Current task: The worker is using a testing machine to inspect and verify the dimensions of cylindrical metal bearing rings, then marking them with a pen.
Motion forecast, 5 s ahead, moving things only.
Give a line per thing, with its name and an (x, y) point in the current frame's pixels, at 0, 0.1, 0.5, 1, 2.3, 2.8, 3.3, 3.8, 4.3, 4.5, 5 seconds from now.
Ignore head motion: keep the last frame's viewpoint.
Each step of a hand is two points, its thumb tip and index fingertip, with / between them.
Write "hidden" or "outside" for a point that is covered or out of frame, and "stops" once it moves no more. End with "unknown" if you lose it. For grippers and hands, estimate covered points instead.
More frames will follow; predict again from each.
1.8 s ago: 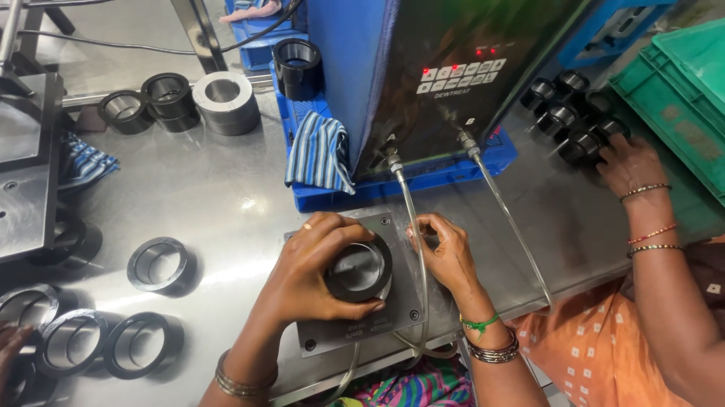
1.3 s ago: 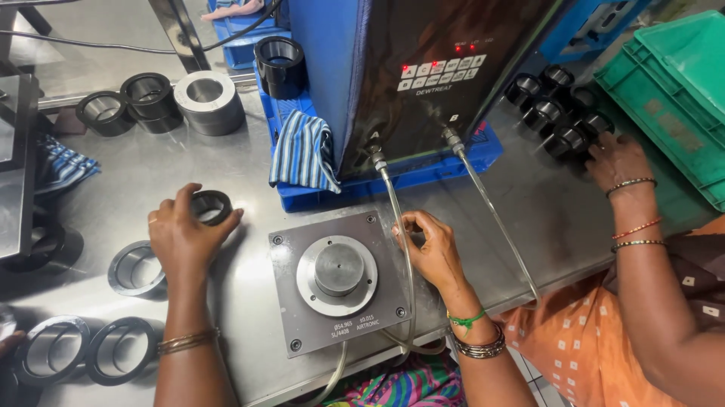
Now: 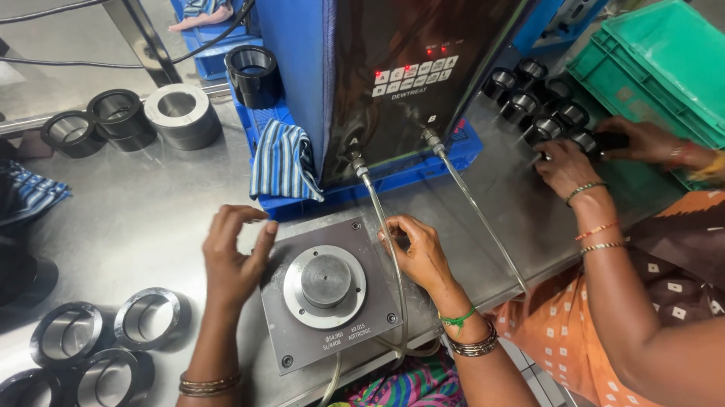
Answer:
black and grey marker pen: hidden hidden hidden hidden hidden hidden hidden hidden (500, 96) (504, 84) (513, 66)
small pink piece: hidden hidden hidden hidden hidden hidden hidden hidden (513, 116) (515, 111) (508, 86)
left hand: (274, 223)/(263, 218) (286, 228)/(281, 223) (288, 227)/(284, 229) (287, 225)/(284, 229) (287, 225)/(284, 229) (288, 224)/(285, 228) stops
right hand: (380, 235)/(385, 228) (381, 234)/(386, 228) (382, 232)/(387, 224) (382, 231)/(387, 224) (381, 233)/(386, 225) (381, 232)/(387, 226) (436, 201)/(437, 197) (477, 141)/(476, 120) (500, 124)/(519, 111) (489, 119)/(505, 112) (497, 79)/(508, 85)

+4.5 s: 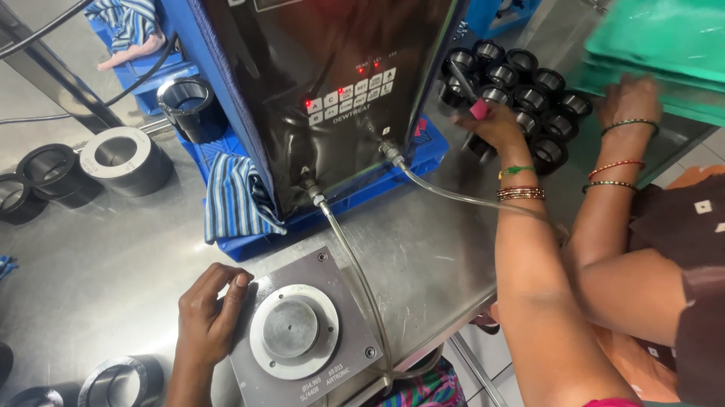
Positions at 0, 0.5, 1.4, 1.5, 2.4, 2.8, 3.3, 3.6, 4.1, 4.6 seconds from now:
black metal bearing ring: hidden hidden hidden hidden hidden (456, 157) (413, 257) (405, 287) stops
black metal bearing ring: hidden hidden hidden hidden hidden (528, 171) (497, 228) (469, 277) stops
black metal bearing ring: hidden hidden hidden hidden hidden (495, 147) (446, 223) (444, 237) stops
black metal bearing ring: hidden hidden hidden hidden hidden (563, 168) (498, 236) (506, 250) stops
black and grey marker pen: (463, 83) (469, 63) (476, 58) (473, 62) (458, 109) (474, 158) (444, 261) (509, 309) (480, 336) (489, 345)
small pink piece: (479, 109) (467, 84) (455, 84) (453, 89) hidden hidden hidden (461, 312) (426, 368) (205, 325)
left hand: (241, 275)/(246, 278) (242, 275)/(249, 279) (242, 275)/(250, 283) (244, 276)/(250, 282) (243, 276)/(249, 278) (244, 276)/(243, 277) (269, 295)/(262, 294) (420, 391)/(397, 349) (414, 392)/(406, 384) (457, 364)/(440, 324)
right hand: (453, 121)/(470, 110) (455, 79)/(468, 82) (458, 87)/(458, 89) (453, 92)/(458, 93) (456, 124)/(464, 103) (464, 172)/(475, 156) (432, 266)/(439, 245) (453, 315)/(438, 306) (477, 343)/(451, 342) (484, 322)/(464, 314)

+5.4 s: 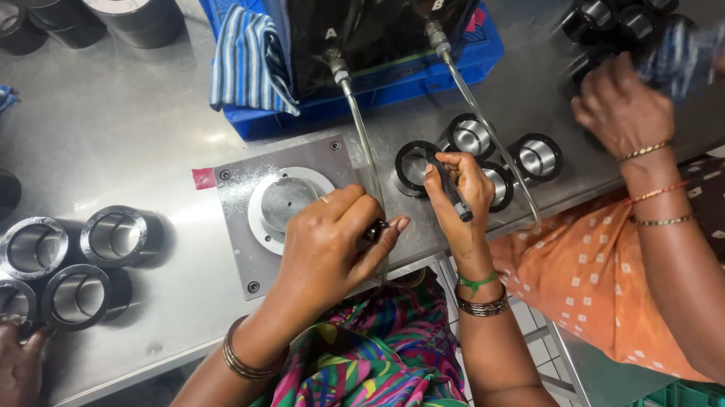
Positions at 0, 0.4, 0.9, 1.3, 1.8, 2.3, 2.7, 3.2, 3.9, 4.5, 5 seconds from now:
black metal bearing ring: (417, 167) (417, 167) (426, 171) (429, 193) (472, 197) (472, 183) (465, 176) (419, 156) stops
black metal bearing ring: (492, 187) (492, 187) (492, 187) (492, 187) (492, 187) (492, 187) (492, 187) (478, 180) (439, 195) (435, 189) (438, 187)
black and grey marker pen: (449, 189) (494, 205) (506, 236) (507, 227) (557, 243) (552, 263) (570, 246) (576, 244) (575, 241) (554, 241) (542, 238)
black pen cap: (374, 232) hidden hidden hidden (418, 210) (399, 211) (416, 210) hidden hidden hidden hidden
left hand: (404, 224)/(365, 230) (433, 229)/(427, 220) (427, 193)/(425, 195) (427, 227)/(428, 215) (435, 198)/(454, 200) (410, 201)/(438, 196) (433, 197)/(447, 199) (439, 211)/(453, 178) (433, 226)/(436, 218) (437, 222)/(438, 214) (441, 217)/(442, 207)
right hand: (429, 167)/(439, 159) (471, 177)/(476, 170) (493, 214)/(502, 205) (500, 208)/(506, 197) (539, 218)/(553, 209) (513, 220)/(538, 220) (548, 206)/(563, 206) (561, 211)/(576, 210) (557, 211)/(572, 205) (534, 212)/(545, 206) (519, 209)/(534, 203)

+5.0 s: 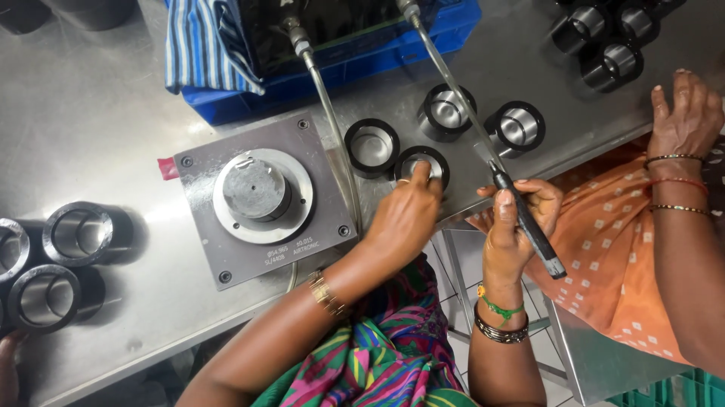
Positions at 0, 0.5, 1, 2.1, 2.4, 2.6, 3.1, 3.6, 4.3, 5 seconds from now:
black metal bearing ring: (421, 171) (420, 171) (423, 167) (416, 163) (417, 163) (416, 162) (388, 131) (351, 97) stops
black metal bearing ring: (447, 110) (447, 110) (447, 110) (447, 110) (447, 110) (447, 110) (448, 110) (445, 162) (443, 161) (429, 157)
black and grey marker pen: (528, 222) (509, 213) (458, 194) (485, 204) (482, 202) (500, 199) (452, 166) (494, 185) (488, 179) (500, 201)
black pen cap: hidden hidden hidden (382, 173) (384, 173) (391, 179) hidden hidden hidden (400, 168)
left hand: (426, 202)/(426, 192) (420, 207)/(420, 196) (414, 209)/(419, 196) (399, 155)/(411, 172) (400, 154)/(412, 174) (404, 157)/(416, 167) (388, 171)/(391, 135) (427, 199)/(437, 186) (433, 198)/(439, 183) (417, 155)/(427, 166)
right hand: (504, 192)/(519, 185) (484, 188)/(497, 178) (432, 174)/(446, 164) (457, 182)/(467, 180) (456, 180)/(466, 178) (478, 175)/(486, 172) (436, 153)/(443, 131) (468, 165)/(477, 154) (459, 160)/(470, 156) (472, 182)/(484, 180)

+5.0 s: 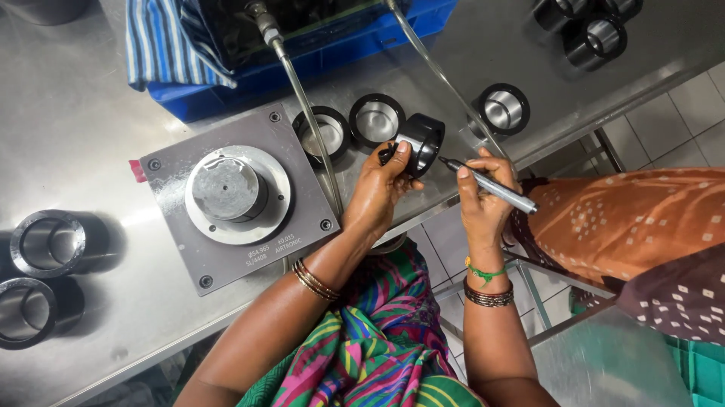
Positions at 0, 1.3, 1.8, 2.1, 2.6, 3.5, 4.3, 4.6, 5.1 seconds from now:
black metal bearing ring: (417, 144) (379, 123) stops
black metal bearing ring: (502, 109) (463, 123) (464, 124) (466, 114) (465, 100) (443, 65) (411, 64) stops
black metal bearing ring: (562, 8) (562, 8) (562, 8) (562, 8) (562, 8) outside (498, 62) (497, 58) (489, 79)
black metal bearing ring: (596, 41) (596, 41) (596, 41) (596, 41) (596, 41) (622, 32) (554, 63) (543, 68) (543, 68)
black and grey marker pen: (489, 185) (515, 145) (510, 138) (551, 145) (524, 132) (564, 48) (533, 81) (588, 93) (553, 100)
black pen cap: (386, 155) hidden hidden hidden (432, 107) hidden hidden hidden hidden
left hand: (404, 142)/(415, 153) (442, 175)/(467, 140) (444, 171)/(467, 141) (469, 137)/(459, 125) (451, 96)/(455, 113) (440, 118)/(452, 78) (448, 138)/(471, 103) (462, 120)/(483, 78) (475, 113)/(483, 98)
right hand: (461, 167)/(473, 165) (490, 124)/(493, 116) (481, 123)/(491, 120) (531, 127)/(535, 127) (496, 119)/(505, 116) (575, 24)/(589, 3) (513, 61)/(521, 50) (588, 73)/(591, 71) (543, 75)/(548, 73)

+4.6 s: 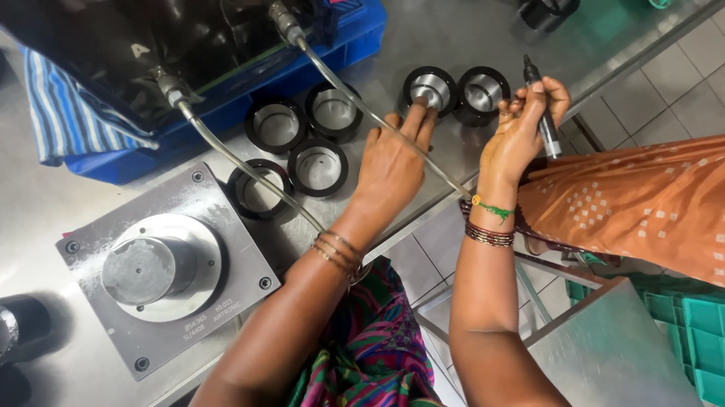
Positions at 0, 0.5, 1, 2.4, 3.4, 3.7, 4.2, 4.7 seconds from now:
black metal bearing ring: (429, 92) (425, 112) (423, 112) (414, 110) (420, 99) (424, 100) (423, 110) (404, 106)
black and grey marker pen: (540, 107) (504, 121) (460, 129) (504, 143) (488, 144) (486, 144) (503, 141) (483, 145)
left hand: (413, 151)/(426, 106) (425, 141)/(431, 125) (410, 154)/(421, 130) (389, 104)/(396, 124) (383, 101)/(398, 110) (390, 100)/(399, 120) (428, 119)/(416, 116) (378, 100)/(388, 117)
right hand: (537, 87)/(540, 84) (489, 96)/(495, 93) (435, 109)/(450, 103) (484, 120)/(491, 118) (475, 129)/(485, 121) (471, 130)/(484, 120) (504, 108)/(515, 95) (451, 121)/(463, 116)

